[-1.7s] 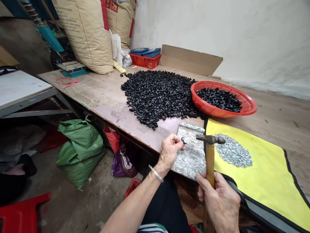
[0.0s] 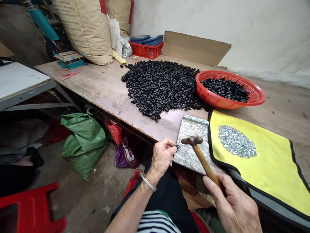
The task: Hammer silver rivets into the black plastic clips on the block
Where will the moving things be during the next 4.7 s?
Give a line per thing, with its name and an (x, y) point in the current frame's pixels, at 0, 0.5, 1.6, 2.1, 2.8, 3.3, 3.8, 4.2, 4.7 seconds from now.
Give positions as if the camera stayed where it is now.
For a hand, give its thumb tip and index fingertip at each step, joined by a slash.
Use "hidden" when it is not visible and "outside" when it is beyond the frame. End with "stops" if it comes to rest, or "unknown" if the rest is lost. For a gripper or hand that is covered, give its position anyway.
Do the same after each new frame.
wooden-handled hammer: (206, 168) (211, 164) (197, 168) (220, 168) (205, 163) (197, 157) (194, 146) stops
black plastic clip: (177, 147) (177, 146) (176, 148) (176, 146) (165, 146) (162, 151) (171, 159) hidden hidden
left hand: (176, 148)/(175, 149) (176, 148)/(174, 148) (175, 148)/(174, 148) (176, 147)/(174, 148) (164, 146)/(162, 146) (158, 151)/(156, 150) (170, 156)/(168, 157) (169, 151)/(166, 153) (152, 124)/(155, 122)
right hand: (206, 179)/(206, 176) (213, 182)/(214, 163) (205, 180)/(202, 162) (212, 180)/(220, 161) (197, 151)/(201, 151) (196, 151)/(198, 154) (174, 156)/(174, 162) (236, 90)/(235, 90) (237, 145)/(234, 147)

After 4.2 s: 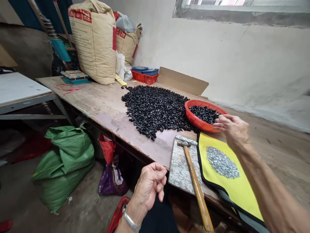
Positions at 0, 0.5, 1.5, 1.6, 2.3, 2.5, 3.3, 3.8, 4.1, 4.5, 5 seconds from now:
black plastic clip: hidden (153, 139) (159, 138) (158, 138) (174, 176) (176, 179) (177, 185) (176, 185) (178, 182) (182, 179) (181, 174)
silver rivet: hidden hidden hidden (233, 168) (181, 180) (179, 181) (178, 182) (177, 182) hidden hidden hidden
left hand: (167, 171)/(164, 173) (150, 143)/(152, 141) (157, 139)/(157, 140) (159, 139)/(158, 140) (171, 169)/(174, 178) (173, 171)/(175, 180) (177, 174)/(176, 182) (176, 176)/(177, 182) (178, 182)/(178, 183) (184, 182)/(182, 185) (182, 173)/(178, 175)
right hand: (216, 120)/(216, 120) (224, 167)/(222, 169) (235, 167)/(236, 169) (235, 166)/(237, 168) (185, 181)/(184, 183) (183, 179)/(181, 181) (180, 179)/(181, 181) (179, 180)/(182, 182) (180, 180)/(184, 181) (184, 179)/(188, 179) (188, 173)/(189, 172)

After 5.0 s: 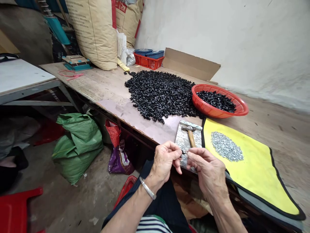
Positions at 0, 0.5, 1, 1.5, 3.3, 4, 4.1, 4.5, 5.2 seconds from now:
wooden-handled hammer: (192, 142) (199, 163) (206, 165) (204, 155) (198, 164) (196, 161) (194, 158) (189, 148) (189, 148)
black plastic clip: (183, 152) (176, 141) (176, 142) (175, 142) (173, 142) (169, 153) (171, 154) (172, 158) (178, 158)
left hand: (184, 150)/(180, 153) (176, 140)/(176, 140) (176, 141)/(175, 140) (175, 141)/(175, 141) (172, 143)/(172, 142) (166, 158)/(167, 160) (167, 159)/(168, 164) (168, 161)/(171, 169) (173, 162)/(179, 170)
right hand: (190, 152)/(191, 151) (194, 149)/(197, 152) (198, 157)/(201, 162) (202, 161)/(201, 150) (194, 159)/(194, 156) (197, 157)/(197, 161) (190, 158)/(189, 155) (176, 164)/(174, 153) (180, 163)/(179, 156)

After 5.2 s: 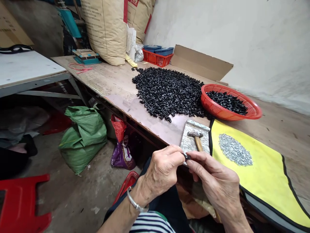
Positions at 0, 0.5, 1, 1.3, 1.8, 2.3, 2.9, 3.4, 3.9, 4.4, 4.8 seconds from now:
wooden-handled hammer: (200, 146) (200, 146) (210, 174) (225, 180) (217, 164) (203, 164) (209, 158) (204, 159) (210, 166) stops
black plastic clip: (186, 157) (188, 159) (184, 146) (184, 145) (183, 145) (181, 146) (176, 146) (174, 150) (183, 157) (187, 162) (188, 165)
left hand: (182, 160)/(188, 168) (186, 162)/(185, 165) (182, 147)/(183, 146) (181, 145)/(182, 146) (180, 145)/(180, 144) (180, 145)/(180, 145) (176, 144)/(172, 144) (174, 147)/(170, 148) (183, 155)/(180, 157) (186, 160)/(184, 165) (186, 165)/(188, 173)
right hand: (188, 161)/(187, 154) (192, 162)/(190, 156) (204, 158)/(206, 162) (212, 171)/(216, 171) (212, 167)/(213, 158) (208, 168)/(206, 158) (206, 154)/(205, 153) (200, 151)/(197, 154) (185, 155)/(183, 156) (192, 164)/(186, 158) (192, 168)/(187, 160)

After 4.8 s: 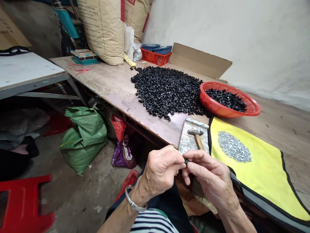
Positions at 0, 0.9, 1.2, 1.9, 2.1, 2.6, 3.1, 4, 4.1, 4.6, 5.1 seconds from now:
wooden-handled hammer: (200, 144) (200, 144) (200, 144) (200, 144) (200, 144) (200, 144) (200, 144) (200, 144) (200, 144) (200, 144) (208, 163)
black plastic clip: hidden hidden (168, 117) (174, 115) (183, 130) (189, 158) (188, 160) (187, 161) (187, 161) (190, 151) (181, 140)
silver rivet: hidden hidden hidden hidden (242, 147) (193, 159) hidden hidden hidden hidden hidden
left hand: (184, 161)/(187, 170) (172, 148)/(172, 150) (163, 121)/(166, 121) (174, 118)/(174, 119) (185, 131)/(181, 130) (194, 161)/(189, 158) (192, 162)/(188, 161) (191, 164)/(189, 163) (190, 163)/(189, 162) (193, 150)/(189, 150) (181, 140)/(181, 139)
right hand: (190, 164)/(185, 157) (247, 106)/(245, 111) (237, 146)/(235, 146) (243, 145)/(242, 148) (241, 147)/(239, 151) (195, 161)/(197, 166) (192, 160)/(194, 163) (190, 163)/(192, 162) (189, 162)/(192, 161) (192, 151)/(192, 150) (202, 155)/(207, 160)

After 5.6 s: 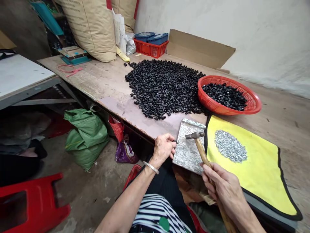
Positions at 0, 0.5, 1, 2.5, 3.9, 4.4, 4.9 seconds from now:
wooden-handled hammer: (208, 170) (201, 162) (211, 161) (201, 155) (202, 168) stops
black plastic clip: (176, 142) (176, 142) (177, 142) (177, 151) (222, 106) hidden hidden
left hand: (174, 145)/(175, 143) (174, 145)/(175, 143) (174, 146)/(175, 143) (176, 153)/(176, 152) (180, 149)/(176, 141) (164, 122)/(165, 120) (170, 115)/(169, 117)
right hand: (201, 165)/(201, 169) (202, 171)/(203, 160) (207, 172)/(210, 159) (199, 160)/(200, 164) (221, 106)/(222, 105) unknown

